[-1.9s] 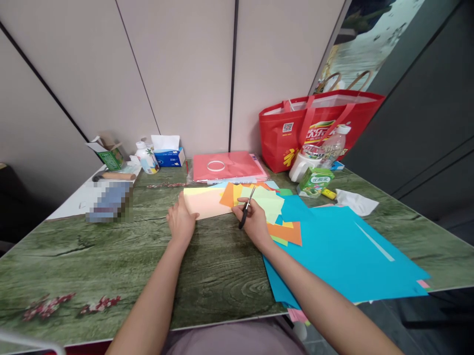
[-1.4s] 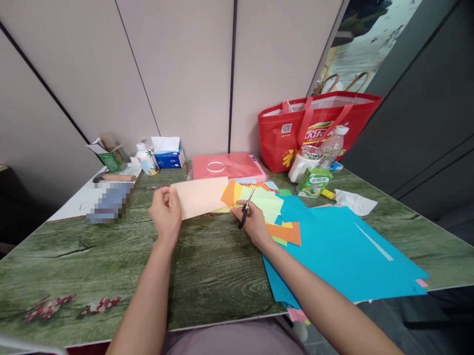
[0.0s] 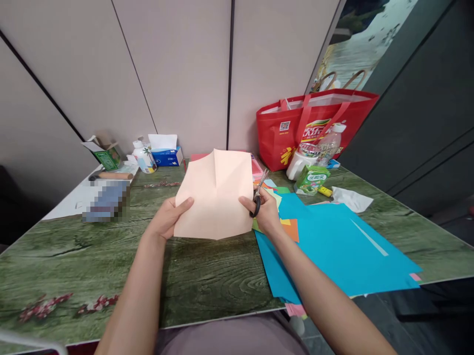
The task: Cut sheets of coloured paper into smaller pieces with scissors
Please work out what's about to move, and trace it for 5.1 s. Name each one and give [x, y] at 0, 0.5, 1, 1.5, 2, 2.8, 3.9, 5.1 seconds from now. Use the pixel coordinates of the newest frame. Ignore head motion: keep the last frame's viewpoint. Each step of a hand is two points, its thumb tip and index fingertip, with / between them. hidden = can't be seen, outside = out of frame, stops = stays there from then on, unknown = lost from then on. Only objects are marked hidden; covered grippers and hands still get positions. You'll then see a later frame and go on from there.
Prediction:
peach paper sheet: [217, 194] [216, 201] [222, 199] [217, 178] [185, 154] [208, 157] [209, 165] [207, 158]
black-handled scissors: [258, 194] [260, 195] [271, 191] [271, 191] [257, 200] [230, 227] stops
left hand: [193, 201]/[197, 199] [190, 197]/[192, 197] [196, 200]/[199, 201] [191, 193]/[193, 193] [170, 184]/[173, 190] [179, 187]/[183, 194] stops
right hand: [241, 198]/[246, 190] [245, 200]/[246, 190] [257, 189]/[265, 183] [254, 192]/[262, 181] [245, 197]/[246, 190] [216, 236]/[218, 222] [215, 235]/[218, 221] [214, 235]/[218, 225]

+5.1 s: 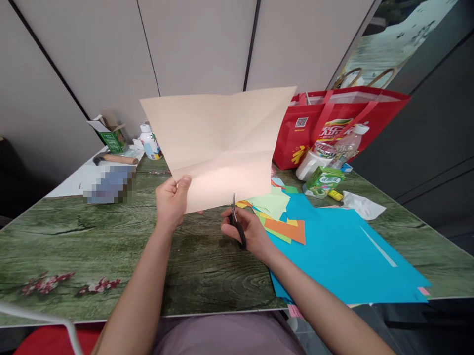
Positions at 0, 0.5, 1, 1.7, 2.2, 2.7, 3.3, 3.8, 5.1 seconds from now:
peach paper sheet: [220, 147] [219, 147] [219, 147] [222, 154] [223, 157] [219, 159] [217, 160] [219, 159] [219, 154]

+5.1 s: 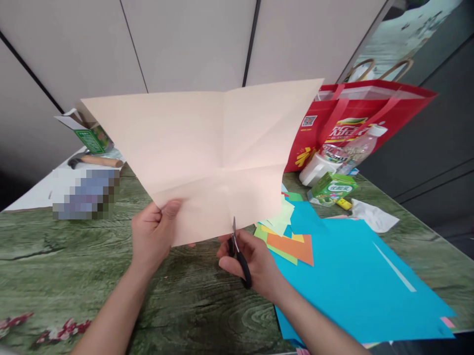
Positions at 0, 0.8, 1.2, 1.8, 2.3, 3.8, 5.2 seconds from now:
peach paper sheet: [215, 163] [216, 158] [215, 157] [215, 158] [217, 159] [229, 170] [227, 167]
left hand: [179, 201]/[182, 202] [178, 202]/[182, 202] [178, 202]/[182, 200] [179, 202]/[183, 200] [177, 202]/[183, 200] [186, 208]/[192, 204] [185, 207]/[191, 205]
right hand: [218, 265]/[222, 245] [219, 265]/[223, 247] [219, 265]/[223, 249] [219, 262]/[224, 251] [219, 261]/[224, 251] [220, 258]/[231, 253] [221, 253]/[234, 256]

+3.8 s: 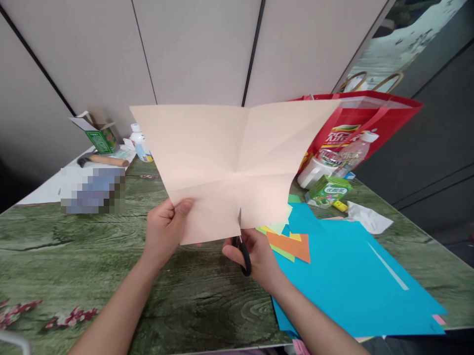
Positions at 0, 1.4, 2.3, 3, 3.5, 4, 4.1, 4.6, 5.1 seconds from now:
peach paper sheet: [231, 169] [230, 166] [234, 172] [234, 171] [234, 171] [235, 172] [235, 172] [214, 162] [218, 172]
left hand: [192, 202]/[196, 200] [191, 202]/[195, 201] [195, 204]/[199, 202] [195, 203]/[200, 199] [195, 204]/[200, 201] [195, 204]/[201, 202] [196, 206]/[201, 201] [184, 195]/[189, 196] [183, 196]/[185, 198]
right hand: [222, 248]/[232, 246] [223, 244]/[234, 249] [223, 245]/[225, 235] [224, 242]/[235, 250] [222, 245]/[234, 250] [222, 245]/[233, 251] [221, 248]/[230, 245] [224, 249]/[229, 230] [225, 248]/[231, 233]

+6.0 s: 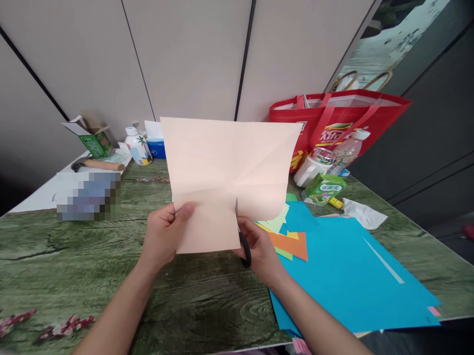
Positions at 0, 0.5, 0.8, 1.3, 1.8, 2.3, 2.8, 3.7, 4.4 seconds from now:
peach paper sheet: [230, 182] [232, 179] [234, 179] [232, 180] [235, 178] [237, 178] [237, 178] [237, 178] [243, 187]
left hand: [192, 206]/[196, 208] [191, 209]/[193, 205] [190, 210]/[193, 208] [191, 208]/[196, 210] [191, 211]/[195, 210] [192, 211]/[197, 211] [192, 211]/[198, 213] [194, 211]/[198, 211] [201, 216]/[204, 222]
right hand: [224, 250]/[229, 227] [228, 252]/[231, 226] [228, 250]/[231, 224] [225, 248]/[230, 225] [225, 245]/[230, 222] [225, 243]/[232, 224] [228, 240]/[232, 224] [230, 238]/[232, 225] [230, 236]/[234, 221]

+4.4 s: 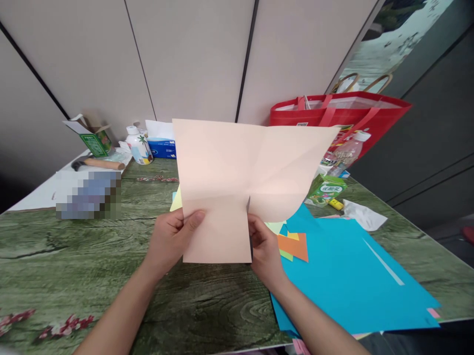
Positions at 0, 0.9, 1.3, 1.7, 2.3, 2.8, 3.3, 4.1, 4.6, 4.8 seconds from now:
peach paper sheet: [244, 187] [242, 188] [242, 187] [242, 187] [242, 187] [229, 196] [222, 203] [223, 207] stops
black-handled scissors: [250, 240] [250, 240] [250, 240] [250, 240] [250, 238] [240, 234] [244, 245] stops
left hand: [203, 215]/[205, 221] [201, 215]/[203, 222] [201, 215]/[204, 221] [201, 215]/[203, 223] [200, 216]/[203, 222] [191, 217]/[192, 193] [195, 208]/[200, 199] [199, 213]/[202, 210] stops
right hand: [231, 237]/[235, 222] [233, 237]/[237, 224] [233, 236]/[237, 223] [235, 237]/[237, 223] [233, 237]/[236, 222] [231, 240]/[227, 226] [223, 248]/[224, 226] stops

